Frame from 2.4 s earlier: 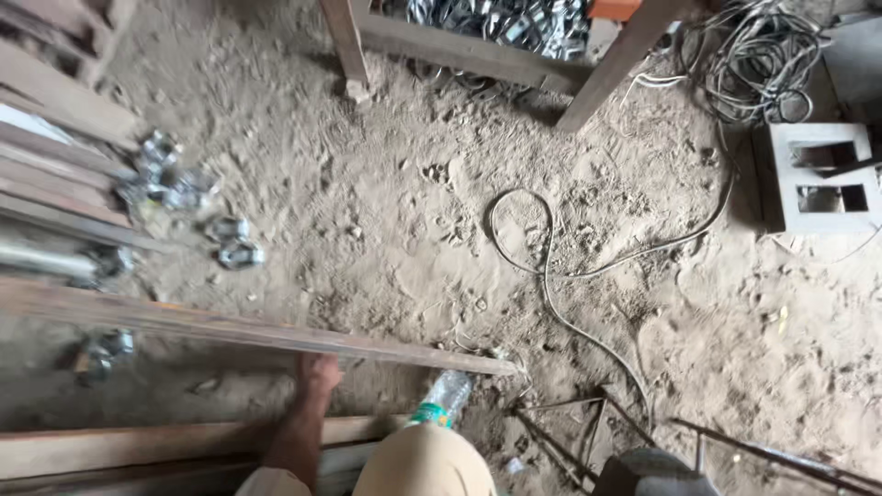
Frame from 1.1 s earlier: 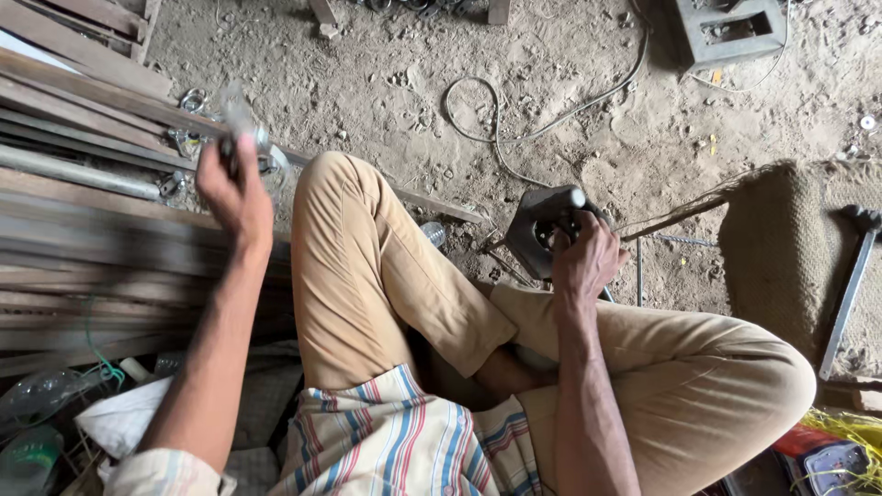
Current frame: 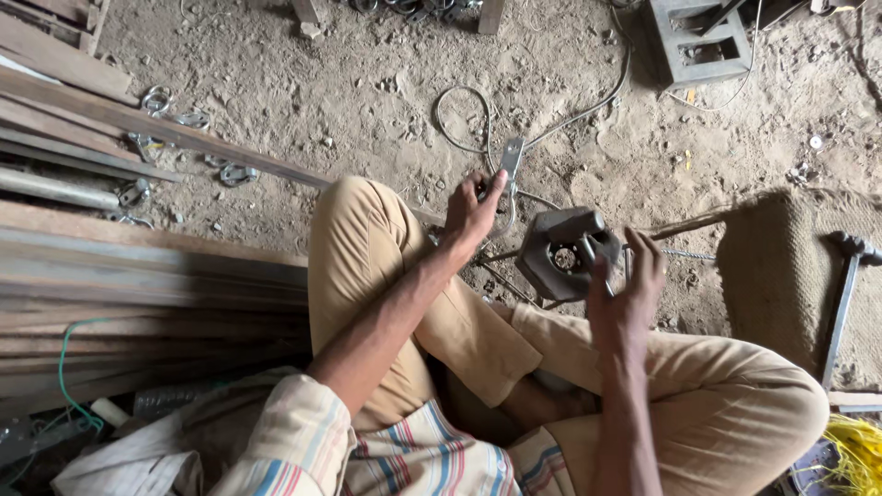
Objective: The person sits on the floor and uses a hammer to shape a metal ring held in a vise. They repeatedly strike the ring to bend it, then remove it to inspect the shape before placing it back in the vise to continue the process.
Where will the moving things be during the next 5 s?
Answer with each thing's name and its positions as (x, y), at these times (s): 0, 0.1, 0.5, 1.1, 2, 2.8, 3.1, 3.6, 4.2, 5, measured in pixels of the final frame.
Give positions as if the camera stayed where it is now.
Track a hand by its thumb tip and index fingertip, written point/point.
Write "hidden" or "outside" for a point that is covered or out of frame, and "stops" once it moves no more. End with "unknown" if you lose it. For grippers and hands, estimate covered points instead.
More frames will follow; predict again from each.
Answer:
metal ring with flat strap bracket: (506, 179) (508, 179) (506, 183) (507, 170) (512, 182) (505, 173) (508, 170) (513, 169) (517, 224) (538, 241)
left hand: (499, 175)/(485, 185) (497, 171)/(483, 182) (493, 174)/(495, 195) (489, 165)/(494, 191) (499, 174)/(503, 201) (492, 165)/(501, 191) (494, 162)/(502, 188) (499, 160)/(505, 188) (516, 224)/(510, 215) (533, 240)/(523, 236)
right hand: (596, 262)/(625, 239) (597, 301)/(606, 293) (524, 387)/(522, 393) (501, 445)/(502, 431) (510, 405)/(510, 392) (495, 463)/(497, 456) (491, 468)/(492, 460) (522, 472)/(509, 451) (598, 273)/(608, 245) (581, 280)/(592, 250)

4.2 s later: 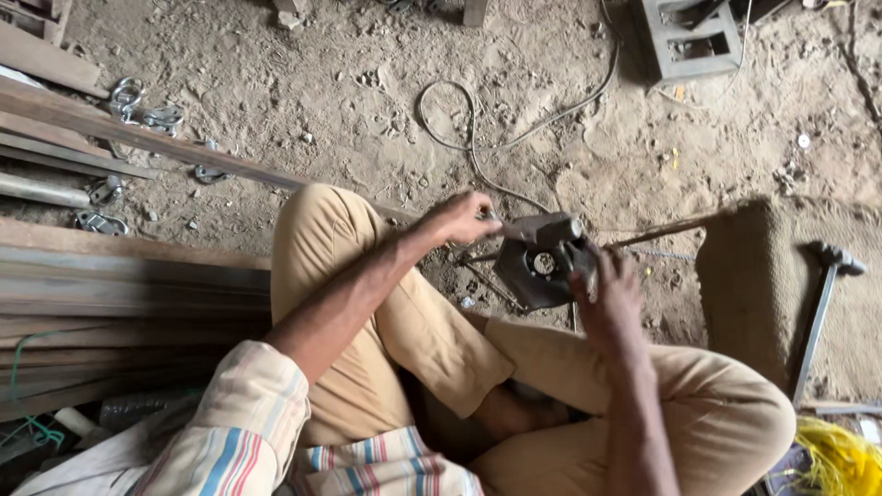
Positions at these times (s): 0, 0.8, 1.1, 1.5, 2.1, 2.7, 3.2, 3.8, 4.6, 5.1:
metal ring with flat strap bracket: (496, 223) (517, 241) (521, 206) (504, 204) (504, 207) (510, 201) (521, 185) (519, 184) (514, 209) (515, 217)
ball-peen hammer with metal handle: (569, 259) (564, 260) (564, 259) (565, 259) (565, 261) (567, 262) (584, 248) (592, 236) (571, 253) (580, 249)
left hand: (495, 223)/(490, 213) (512, 240)/(502, 235) (517, 209)/(507, 216) (512, 212)/(495, 194) (513, 217)/(496, 198) (515, 209)/(512, 189) (512, 182)/(542, 161) (493, 186)/(517, 151) (507, 189)/(523, 182) (520, 168)/(523, 188)
right hand: (573, 278)/(586, 249) (556, 284)/(570, 253) (557, 285)/(571, 254) (558, 285)/(572, 252) (557, 287)/(570, 253) (555, 286)/(572, 257) (577, 262)/(596, 249) (589, 246)/(601, 230) (570, 256)/(576, 243) (573, 251)/(579, 240)

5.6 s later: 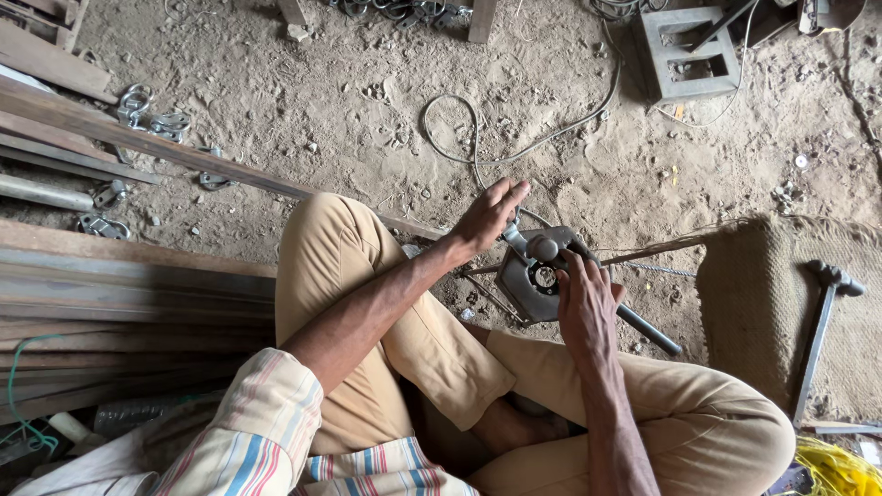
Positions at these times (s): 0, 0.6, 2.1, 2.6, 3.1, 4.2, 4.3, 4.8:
left hand: (522, 186)/(518, 186) (531, 194)/(521, 211) (510, 199)/(503, 208) (511, 202)/(500, 213) (510, 195)/(501, 216) stops

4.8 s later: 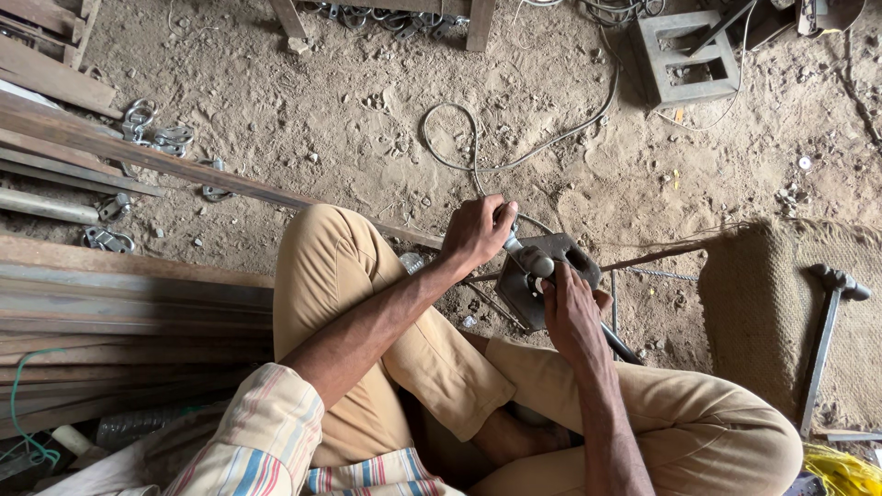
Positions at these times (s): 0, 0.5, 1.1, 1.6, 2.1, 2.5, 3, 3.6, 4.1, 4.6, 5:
metal ring with flat strap bracket: (511, 240) (512, 240) (512, 239) (513, 241) (515, 231) (510, 226) stops
ball-peen hammer with metal handle: (557, 282) (557, 282) (559, 280) (561, 279) (573, 274) (566, 271) (559, 271) stops
left hand: (513, 204)/(500, 225) (514, 204)/(500, 226) (512, 201)/(501, 221) (513, 201)/(502, 219) (507, 192)/(504, 210) (504, 191)/(500, 210) (503, 189)/(499, 206) (508, 191)/(502, 210) (510, 200)/(500, 213) (502, 198)/(501, 192) (508, 191)/(519, 189)
right hand: (546, 284)/(554, 263) (547, 281)/(556, 259) (551, 275)/(560, 258) (555, 274)/(565, 255) (558, 267)/(567, 254) (554, 265)/(570, 249) (543, 268)/(562, 249) stops

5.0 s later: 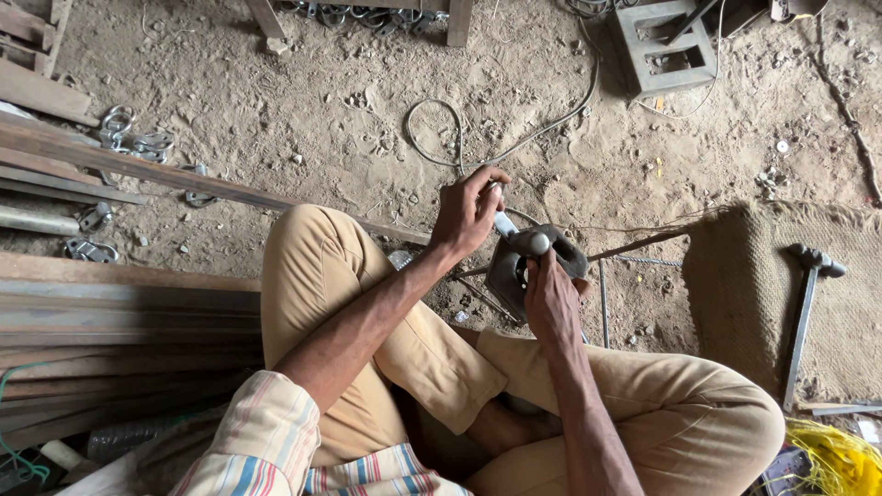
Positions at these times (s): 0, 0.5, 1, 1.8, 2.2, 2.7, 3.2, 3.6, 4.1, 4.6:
metal ring with flat strap bracket: (499, 215) (491, 174) (388, 262) (488, 217) (496, 219) (494, 229) stops
ball-peen hammer with metal handle: (547, 266) (539, 272) (462, 289) (545, 270) (556, 264) (542, 275) stops
left hand: (496, 184)/(507, 182) (468, 195)/(483, 144) (375, 266)/(370, 248) (457, 179)/(466, 193) (462, 184)/(470, 196) (479, 195)/(475, 211) (482, 197)/(479, 209) stops
right hand: (535, 264)/(550, 245) (528, 270)/(536, 266) (455, 302)/(460, 286) (533, 268)/(547, 248) (543, 261)/(555, 245) (528, 268)/(541, 255) (529, 268)/(543, 251) (530, 269)/(541, 254) stops

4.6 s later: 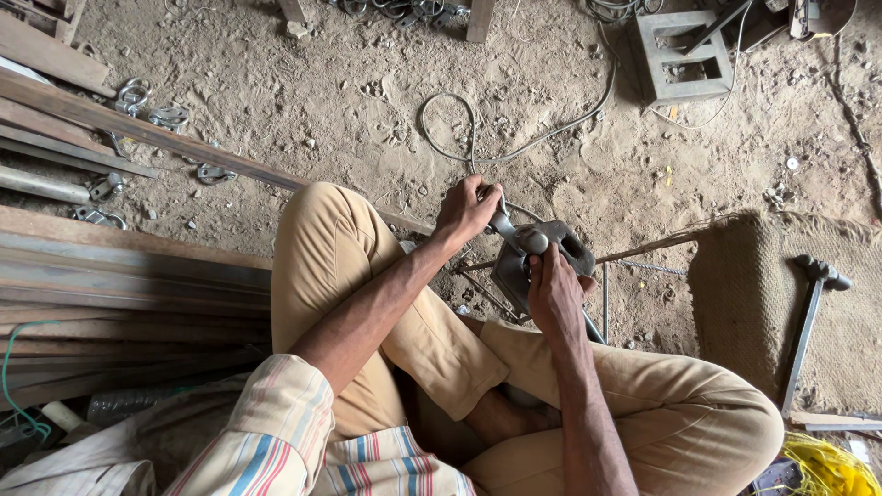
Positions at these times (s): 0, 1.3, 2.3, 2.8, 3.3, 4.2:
right hand: (538, 256)/(545, 246) (539, 256)/(548, 249) (548, 247)/(555, 239) (549, 247)/(559, 236) (546, 244)/(557, 238) (548, 252)/(564, 240)

